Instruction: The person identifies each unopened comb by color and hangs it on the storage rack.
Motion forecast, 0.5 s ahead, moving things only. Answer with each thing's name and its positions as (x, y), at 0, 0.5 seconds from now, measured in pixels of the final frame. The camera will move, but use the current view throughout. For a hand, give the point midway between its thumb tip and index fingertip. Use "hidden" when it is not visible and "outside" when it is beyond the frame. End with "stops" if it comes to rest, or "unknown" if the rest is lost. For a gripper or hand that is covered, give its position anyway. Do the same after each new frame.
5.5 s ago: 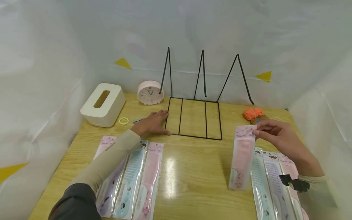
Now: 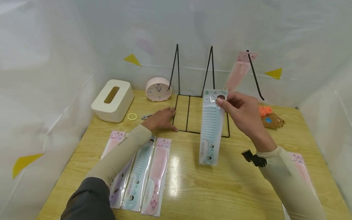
blue packaged comb: (212, 127) (208, 111)
right hand: (221, 103) (218, 91)

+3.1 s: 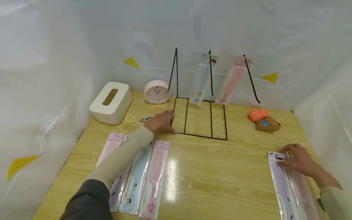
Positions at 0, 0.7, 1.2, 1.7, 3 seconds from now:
purple packaged comb: (282, 186) (268, 170) (222, 149) (184, 126) (176, 93)
right hand: (281, 159) (270, 139) (225, 127) (185, 105) (179, 70)

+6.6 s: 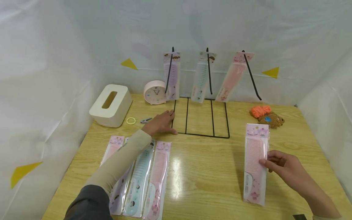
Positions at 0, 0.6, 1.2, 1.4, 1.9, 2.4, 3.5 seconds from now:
pink packaged comb: (256, 164) (253, 134) (239, 110) (234, 97) (234, 86) (240, 85) (240, 85)
right hand: (263, 160) (260, 137) (247, 115) (243, 104) (241, 92) (229, 119) (224, 130)

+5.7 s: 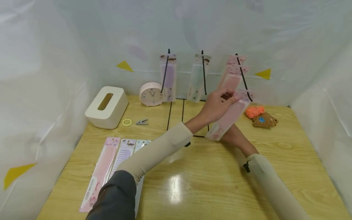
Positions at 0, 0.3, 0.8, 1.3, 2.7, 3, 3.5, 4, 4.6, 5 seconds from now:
pink packaged comb: (229, 116) (231, 103) (232, 102) stops
blue packaged comb: (140, 177) (140, 177) (140, 177) (140, 177) (138, 174) (151, 157) (184, 137) (200, 121) (201, 118) (201, 98)
left hand: (240, 96) (238, 88) (239, 86) (201, 117) (147, 142) (155, 128) (188, 115) (204, 98) (203, 93) (202, 76)
right hand: (219, 130) (220, 132) (223, 136) (222, 132) stops

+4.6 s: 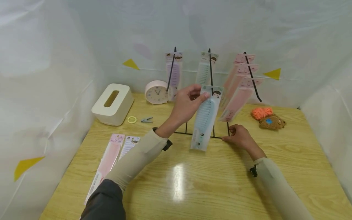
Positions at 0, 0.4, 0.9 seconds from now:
blue packaged comb: (206, 118) (206, 98) (206, 87)
left hand: (209, 93) (208, 75) (208, 66)

